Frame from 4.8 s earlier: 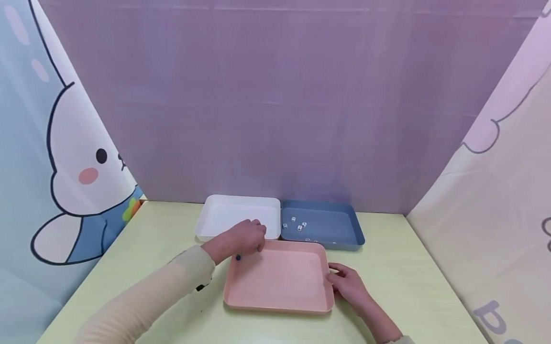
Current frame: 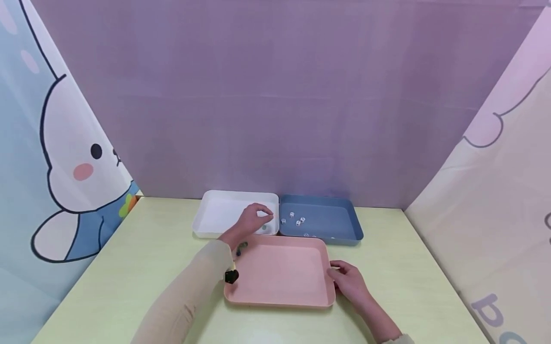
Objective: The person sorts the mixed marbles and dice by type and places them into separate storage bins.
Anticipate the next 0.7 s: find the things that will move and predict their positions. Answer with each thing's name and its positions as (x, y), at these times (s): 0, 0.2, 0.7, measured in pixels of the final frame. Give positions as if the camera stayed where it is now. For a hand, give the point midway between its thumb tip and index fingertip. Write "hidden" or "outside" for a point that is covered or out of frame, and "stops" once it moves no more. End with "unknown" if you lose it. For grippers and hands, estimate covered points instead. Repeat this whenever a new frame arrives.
left hand: (271, 217) (267, 219) (257, 230)

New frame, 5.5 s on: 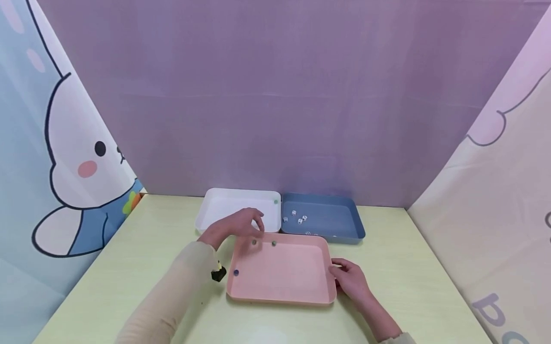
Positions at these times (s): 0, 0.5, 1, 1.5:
green glass marble: (262, 232) (270, 224) (276, 216) (279, 216)
left hand: (261, 235) (269, 224) (274, 216) (277, 215)

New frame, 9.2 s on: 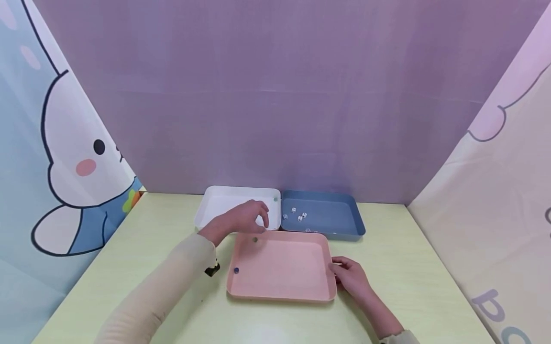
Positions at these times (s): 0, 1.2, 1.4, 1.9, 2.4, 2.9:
green glass marble: (255, 240) (256, 239) (256, 239) (263, 235) (270, 230) (275, 221)
left hand: (263, 230) (251, 238) (251, 239) (259, 241) (268, 234) (275, 224)

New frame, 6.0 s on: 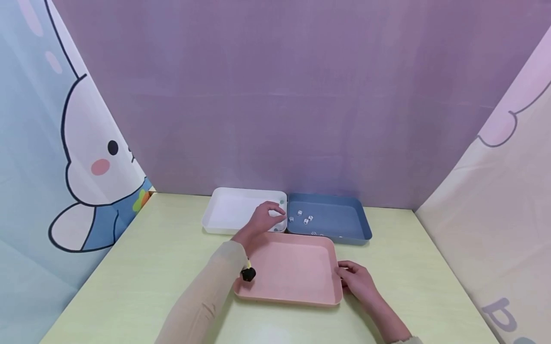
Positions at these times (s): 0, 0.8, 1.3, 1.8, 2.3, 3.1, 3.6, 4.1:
dark blue glass marble: hidden (242, 271) (242, 271) hidden hidden (262, 242) (277, 222) (283, 213)
left hand: (284, 216) (265, 235) (246, 258) (240, 263) (242, 263) (261, 246) (276, 225) (283, 215)

